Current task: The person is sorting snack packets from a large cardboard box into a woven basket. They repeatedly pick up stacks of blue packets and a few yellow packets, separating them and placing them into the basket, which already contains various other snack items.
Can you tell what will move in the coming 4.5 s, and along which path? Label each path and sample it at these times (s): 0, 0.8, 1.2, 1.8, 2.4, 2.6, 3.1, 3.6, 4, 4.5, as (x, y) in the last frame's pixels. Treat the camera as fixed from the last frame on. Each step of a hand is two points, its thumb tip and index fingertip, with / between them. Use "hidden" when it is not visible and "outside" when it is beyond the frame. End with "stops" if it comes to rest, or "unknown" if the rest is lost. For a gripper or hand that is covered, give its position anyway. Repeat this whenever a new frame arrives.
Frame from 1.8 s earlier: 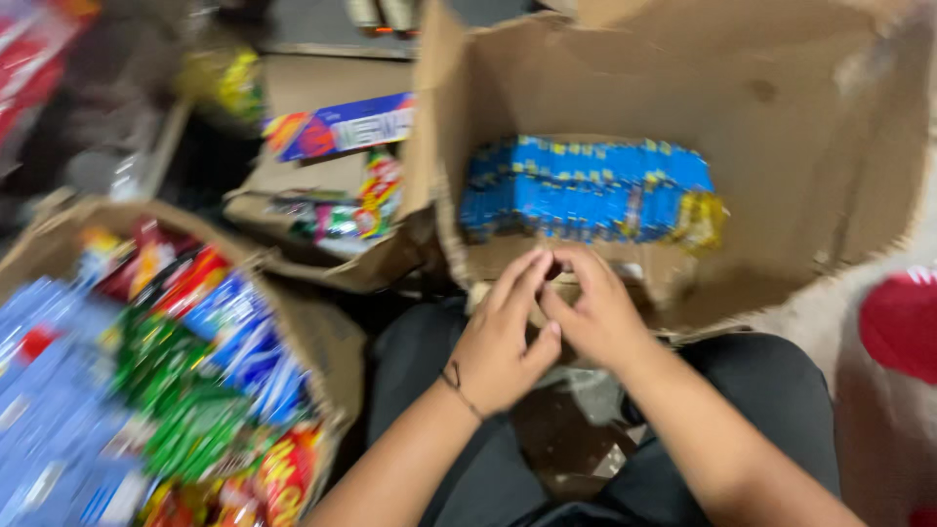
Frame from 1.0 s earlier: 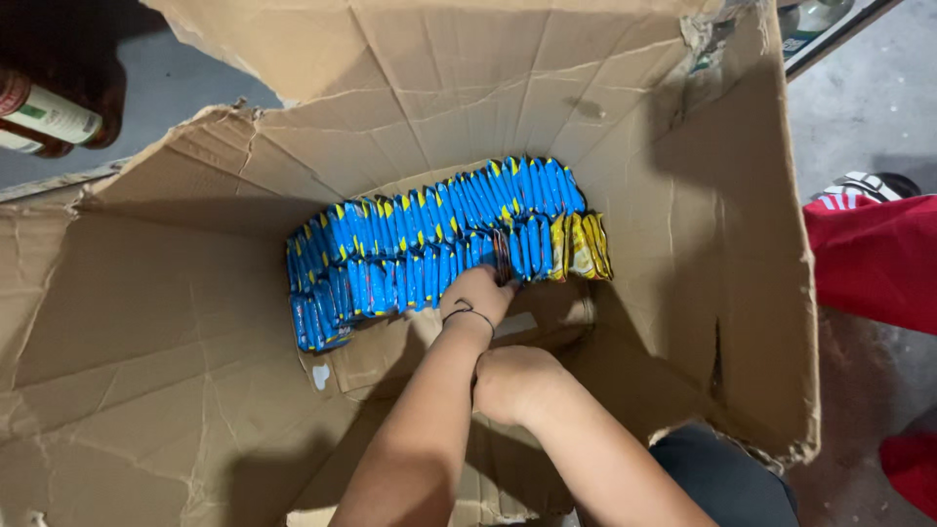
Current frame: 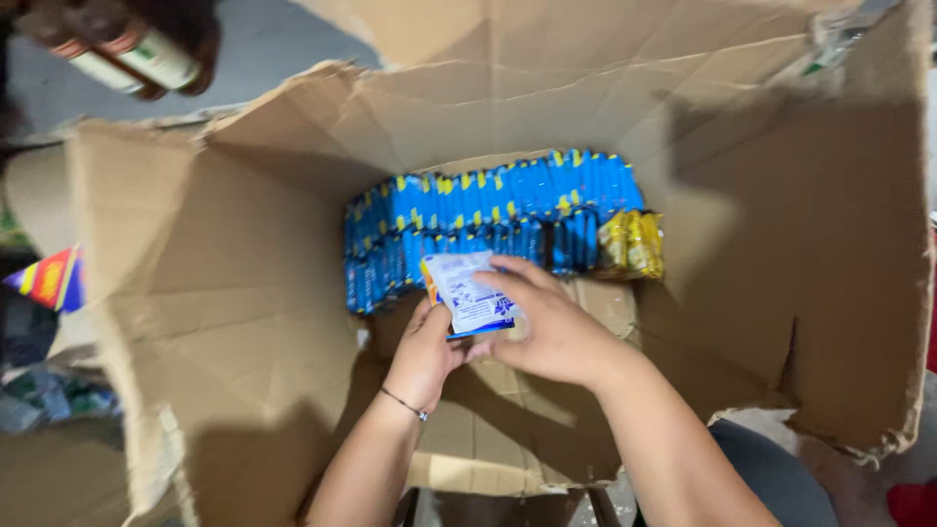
Nestea sachet bundle: (468, 293) (530, 281) (496, 323) (565, 280) (499, 375) outside outside outside outside outside
left hand: (448, 305)/(464, 290) (510, 313)/(515, 300) (492, 310)/(499, 301) (526, 330)/(508, 319) (424, 401)/(466, 357) outside/(322, 517) outside outside outside outside
right hand: (493, 346)/(481, 280) (560, 260)/(588, 208) (506, 342)/(509, 275) (583, 271)/(589, 254) (485, 410)/(510, 362) outside outside outside outside outside

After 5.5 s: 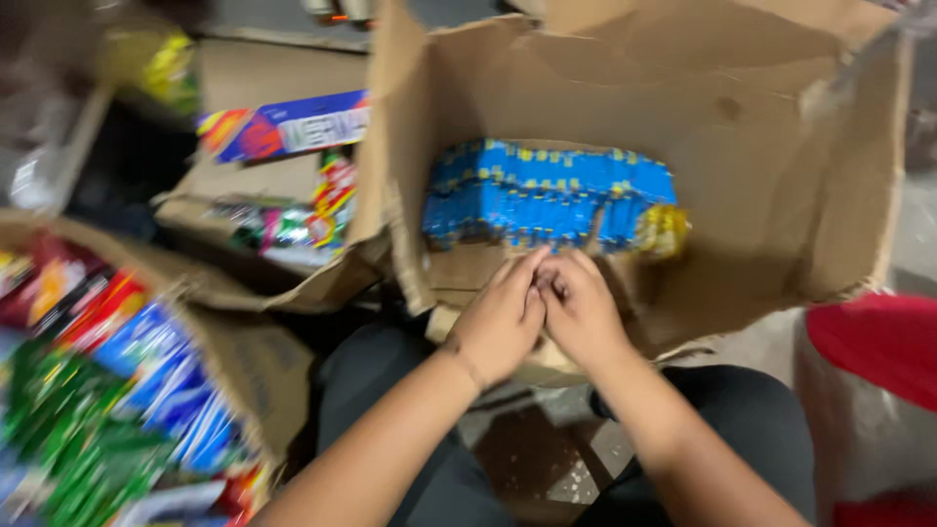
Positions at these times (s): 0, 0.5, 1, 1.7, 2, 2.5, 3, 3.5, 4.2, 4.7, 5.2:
small stack of blue milk sachets: (619, 222) (632, 211) (620, 201) (609, 214) (660, 167) (649, 200) (588, 208) (583, 269) outside outside outside
left hand: (534, 295)/(543, 249) (579, 248)/(574, 238) (579, 219)/(568, 223) (581, 240)/(580, 168) (612, 248)/(595, 217) (558, 208)/(568, 206) (588, 207)/(571, 187) (593, 268)/(568, 239) outside/(224, 425) outside outside
right hand: (543, 288)/(541, 274) (598, 244)/(608, 247) (614, 217)/(616, 229) (607, 211)/(611, 204) (651, 164)/(677, 139) (672, 173)/(683, 161) (605, 206)/(610, 185) (631, 217)/(618, 204) (325, 505)/(250, 407) outside outside/(189, 499)

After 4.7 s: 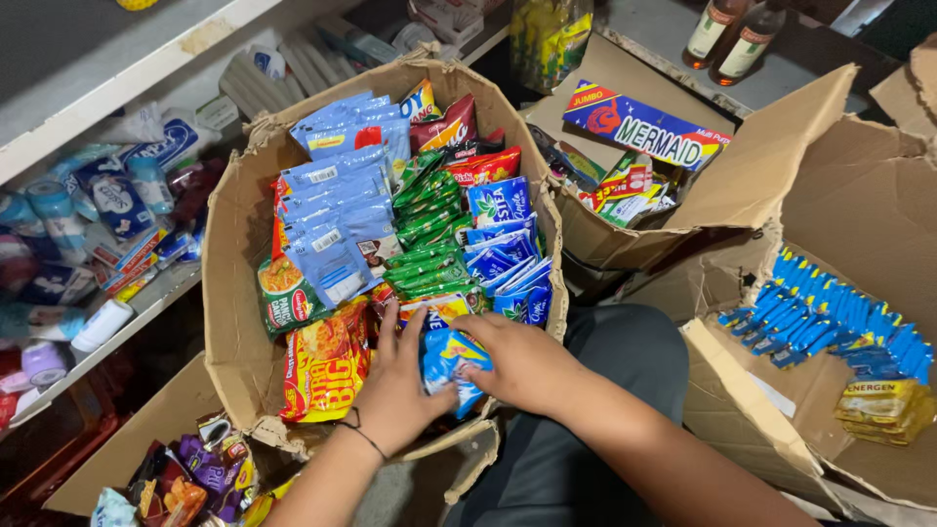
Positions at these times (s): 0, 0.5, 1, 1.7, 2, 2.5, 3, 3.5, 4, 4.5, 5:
small stack of blue milk sachets: (454, 366) (462, 357) (475, 350) hidden hidden hidden hidden hidden hidden hidden hidden
yellow Energen sachet bundle: (883, 408) (883, 408) (883, 408) (883, 408) (890, 412) (901, 418) (903, 420) (881, 404) (897, 311) (887, 333) (882, 324)
left hand: (455, 392)/(421, 301) (481, 381)/(427, 306) (496, 379)/(453, 284) (892, 383)/(917, 333) (833, 364)/(820, 340) (826, 369)/(808, 348) (827, 369)/(810, 348) (859, 374)/(853, 345) (897, 323)/(884, 276) (815, 302)/(814, 292) (851, 279)/(894, 295)
right hand: (462, 375)/(454, 321) (490, 377)/(473, 315) (513, 383)/(508, 325) (930, 359)/(926, 348) (936, 381)/outside (875, 426)/(914, 428) (882, 419)/(917, 436) (923, 426)/(915, 430) outside/(931, 310) outside (932, 330)/(926, 328)

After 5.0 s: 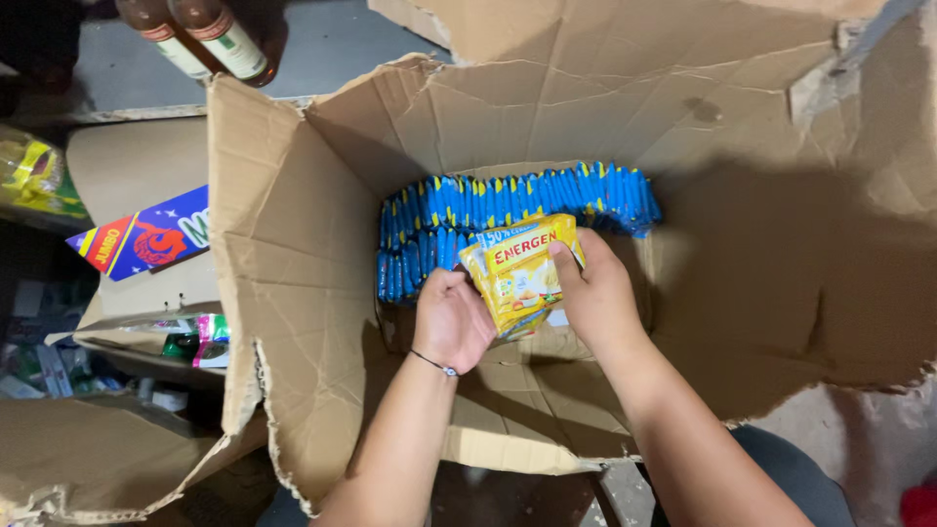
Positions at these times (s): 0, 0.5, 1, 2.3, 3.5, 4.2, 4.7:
yellow Energen sachet bundle: (524, 272) (533, 270) (540, 268) (544, 281) outside outside outside
left hand: (462, 270)/(504, 246) (480, 265)/(489, 233) (457, 262)/(494, 255) (546, 291)/(514, 246) outside outside outside
right hand: (553, 248)/(554, 239) (551, 252)/(539, 247) (574, 244)/(558, 238) (567, 272)/(568, 244) outside outside outside

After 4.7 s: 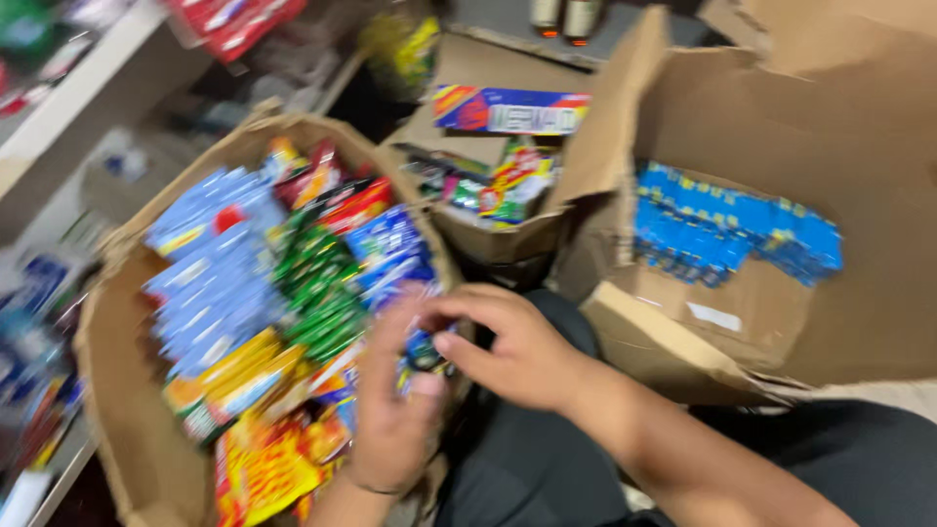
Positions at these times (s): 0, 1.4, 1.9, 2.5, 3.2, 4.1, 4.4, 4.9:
long folded strip of blue milk sachets: (717, 256) (796, 208) (782, 203) (808, 200) (785, 200) (798, 217) (797, 208) (925, 186)
left hand: (435, 375)/(418, 304) (748, 243)/(744, 242) (719, 240)/(723, 207) (766, 227)/(767, 220) (754, 222)/(747, 214) (741, 231)/(731, 214) (747, 221)/(746, 205) (758, 271)/(758, 245)
right hand: (443, 348)/(430, 316) (750, 255)/(759, 253) (769, 226)/(772, 227) (804, 216)/(784, 219) (806, 227)/(812, 201) (793, 224)/(795, 224) (776, 222)/(798, 226) outside/(908, 178)

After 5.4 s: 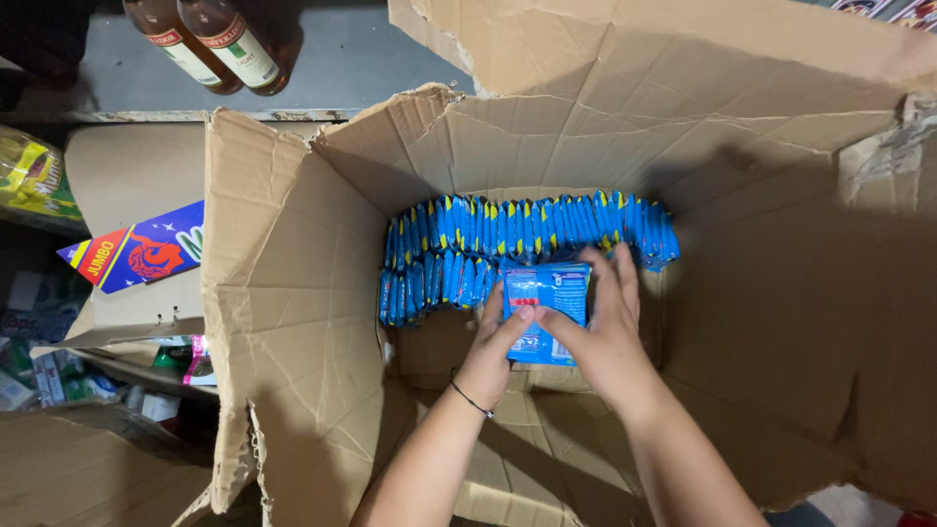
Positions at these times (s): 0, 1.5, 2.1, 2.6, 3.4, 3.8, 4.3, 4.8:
long folded strip of blue milk sachets: (545, 312) (545, 325) (588, 299) (607, 306) (551, 349) (632, 300) (572, 329) (549, 322)
left hand: (524, 310)/(524, 277) (523, 320)/(493, 249) (527, 345)/(521, 254) (510, 302)/(519, 282) (472, 300)/(516, 274) (520, 312)/(573, 353) (496, 310)/(528, 297) (455, 324)/(506, 298)
right hand: (541, 314)/(586, 254) (553, 334)/(596, 247) (609, 291)/(591, 248) (671, 286)/(629, 249) (565, 364)/(560, 275) (721, 305)/(673, 227) (608, 326)/(579, 264) (638, 309)/(635, 270)

